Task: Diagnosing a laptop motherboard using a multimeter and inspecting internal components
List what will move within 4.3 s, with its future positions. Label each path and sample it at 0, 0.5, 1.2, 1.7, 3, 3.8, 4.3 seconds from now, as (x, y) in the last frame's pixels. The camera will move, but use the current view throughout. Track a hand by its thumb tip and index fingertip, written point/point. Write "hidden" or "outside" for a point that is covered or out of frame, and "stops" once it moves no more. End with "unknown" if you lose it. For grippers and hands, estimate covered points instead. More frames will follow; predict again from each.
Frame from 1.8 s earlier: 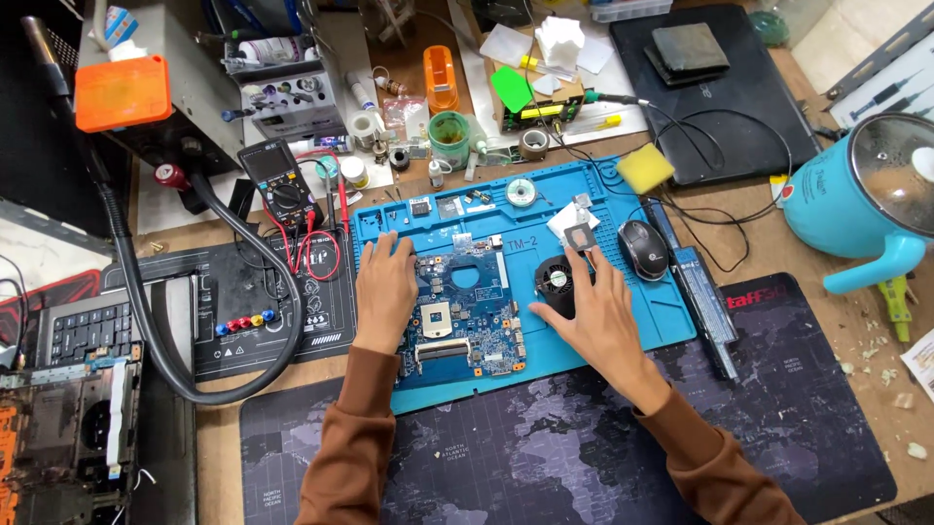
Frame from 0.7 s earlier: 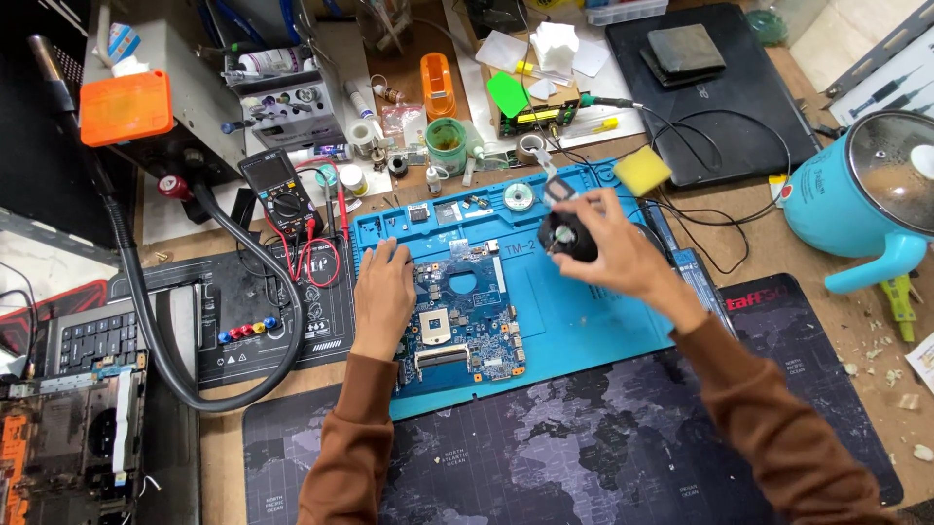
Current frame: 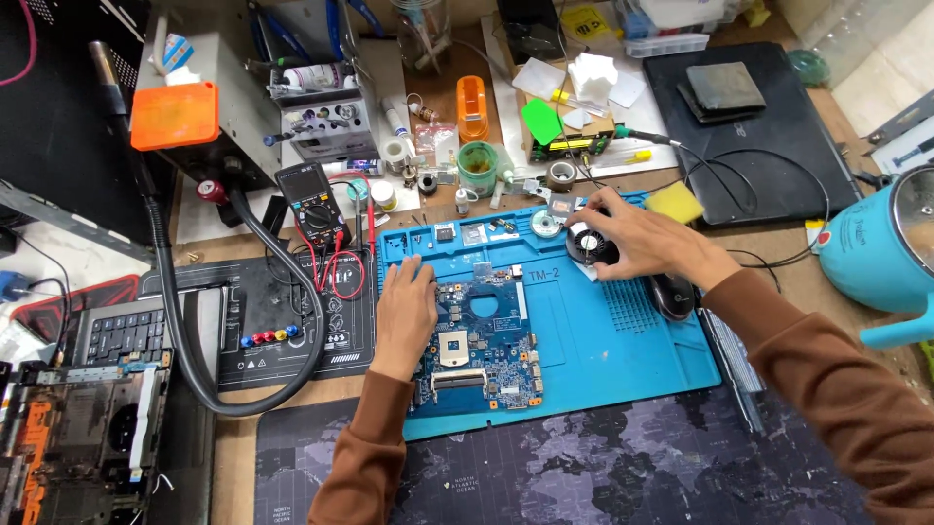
red multimeter probe: (369, 220) (369, 220) (369, 220) (369, 220) (368, 215) (372, 218) (324, 219)
black multimeter probe: (358, 225) (358, 225) (358, 225) (358, 225) (358, 225) (350, 228) (282, 223)
left hand: (432, 283)/(432, 277) (434, 287)/(432, 277) (399, 348)/(406, 330) (361, 360)/(371, 354) (327, 246)/(336, 238) (310, 242)/(321, 236) (292, 233)/(301, 222)
right hand: (599, 275)/(574, 228) (567, 276)/(552, 245) (528, 343)/(523, 317) (535, 348)/(528, 324) (357, 251)/(347, 237) (357, 220)/(354, 217) (307, 235)/(292, 230)

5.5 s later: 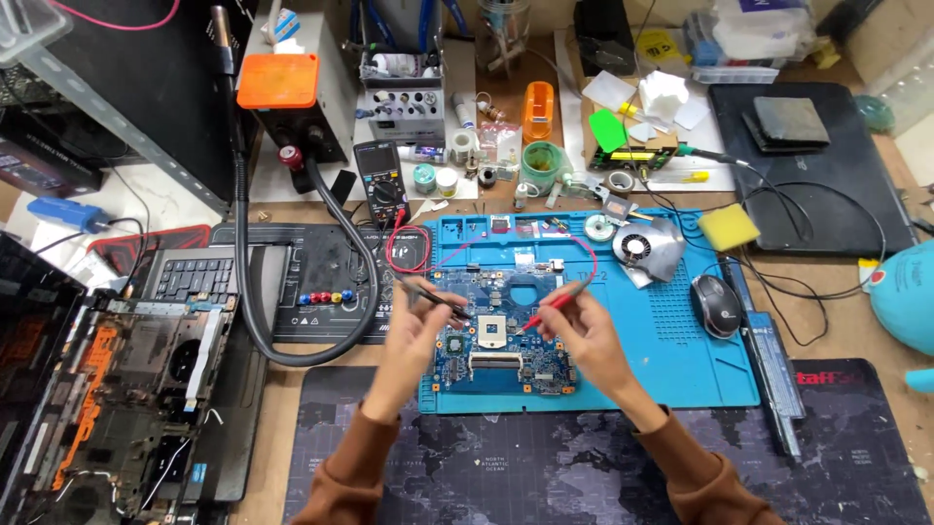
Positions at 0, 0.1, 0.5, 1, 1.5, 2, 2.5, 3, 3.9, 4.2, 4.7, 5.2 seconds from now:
red multimeter probe: (552, 306) (557, 312) (566, 311) (566, 302) (582, 295) (570, 305) (552, 306) (547, 296) (540, 291) (542, 290) (527, 278) (513, 269)
black multimeter probe: (433, 299) (456, 305) (479, 297) (477, 291) (499, 278) (488, 276) (464, 277) (463, 276) (471, 273) (476, 273) (483, 264) (488, 267)
left hand: (447, 308)/(434, 290) (466, 312)/(454, 299) (489, 305)/(487, 296) (489, 301)/(489, 291) (513, 287)/(512, 278) (499, 281)/(499, 269) (475, 283)/(473, 273) (476, 288)/(475, 280) (485, 287)/(487, 279) (488, 286)/(491, 280) (495, 271)/(495, 272) (499, 276)/(505, 269)
right hand: (544, 312)/(539, 308) (544, 318)/(542, 316) (563, 311)/(551, 309) (570, 305)/(561, 301) (579, 294)/(563, 288) (560, 309)/(553, 301) (528, 309)/(527, 299) (524, 304)/(518, 301) (526, 299)/(516, 294) (524, 301)/(515, 296) (519, 285)/(512, 285) (512, 284)/(507, 280)

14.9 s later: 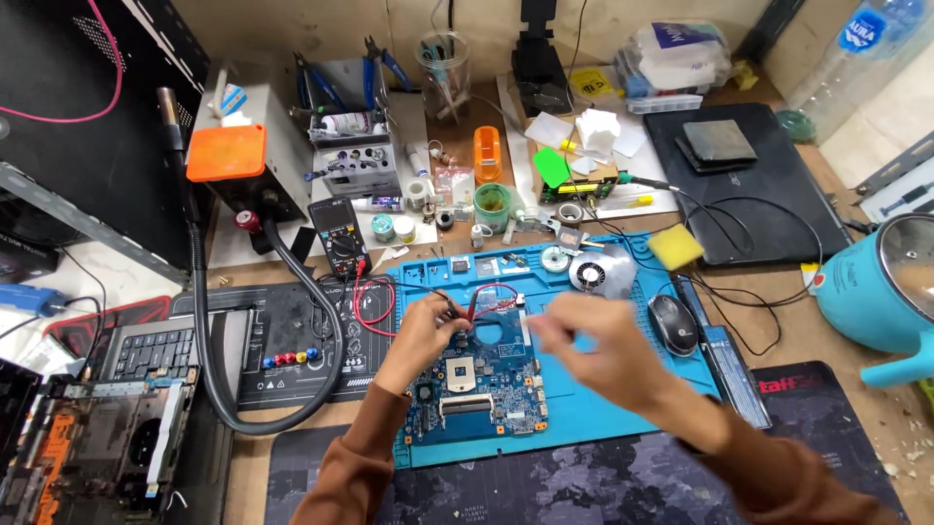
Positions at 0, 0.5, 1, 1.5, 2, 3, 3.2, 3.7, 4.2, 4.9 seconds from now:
blue laptop motherboard: (474, 373) (474, 373) (474, 373) (474, 373) (474, 373) (474, 373) (473, 368) (468, 373) (462, 370) (449, 356)
red multimeter probe: (471, 308) (474, 305) (500, 320) (490, 323) (484, 308) (513, 281) (510, 278) (511, 269) (516, 283) (509, 282)
black multimeter probe: (451, 305) (455, 307) (429, 326) (437, 324) (452, 321) (494, 297) (491, 294) (495, 283) (489, 300) (489, 295)
left hand: (469, 322)/(470, 319) (467, 323)/(469, 317) (445, 329)/(451, 316) (454, 330)/(459, 318) (467, 338)/(468, 312) (506, 437)/(495, 365) (503, 440)/(495, 366) (498, 440)/(476, 381) (477, 419)/(463, 372) (459, 382)/(469, 364)
right hand: (534, 323)/(546, 348) (468, 315)/(472, 314) (491, 324)/(490, 319) (481, 327)/(477, 327) (467, 329)/(468, 320) (502, 295)/(501, 293) (502, 294)/(500, 291) (504, 284)/(512, 292) (494, 297)/(500, 310) (496, 293)/(501, 308)

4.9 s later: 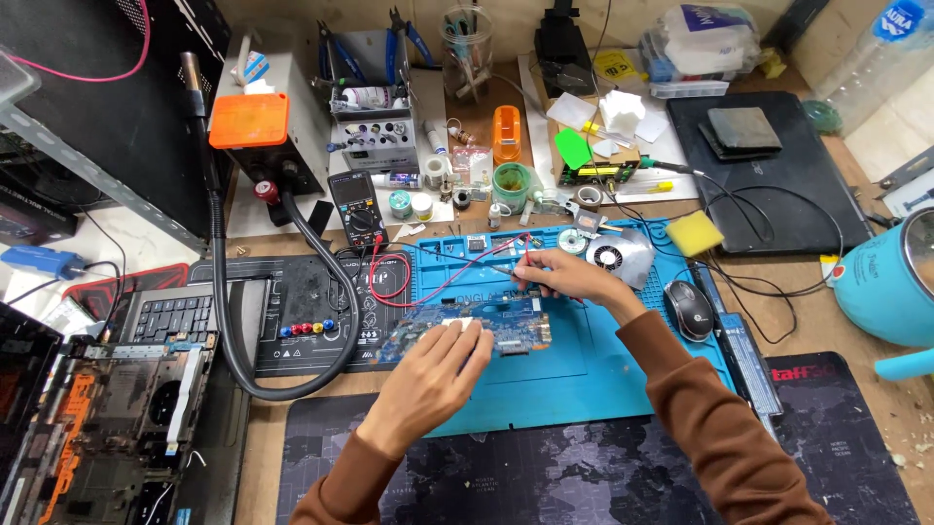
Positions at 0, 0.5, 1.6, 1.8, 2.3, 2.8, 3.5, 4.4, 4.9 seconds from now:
blue laptop motherboard: (470, 327) (445, 314) (494, 380) (494, 376) (487, 355) (495, 345) stops
red multimeter probe: (527, 260) (559, 298) (535, 270) (533, 269) (508, 240) (502, 251) (512, 261) (503, 293) (521, 302)
black multimeter probe: (506, 271) hidden (492, 246) (489, 245) (479, 248) (495, 285) (494, 287) (474, 313) (479, 312)
left hand: (478, 353)/(489, 335) (365, 313)/(382, 324) (435, 414)/(422, 397) (441, 415)/(413, 416) (461, 407)/(441, 428) (478, 396)/(469, 401) (467, 414)/(457, 434) (504, 348)/(487, 319) (500, 341)/(498, 320)
right hand: (514, 269)/(518, 285) (528, 278)/(532, 281) (490, 254)/(502, 266) (489, 251)/(506, 264) (483, 259)/(474, 264) (476, 280)/(468, 282) (480, 289)/(477, 288) (473, 328)/(471, 313) (488, 326)/(484, 318)

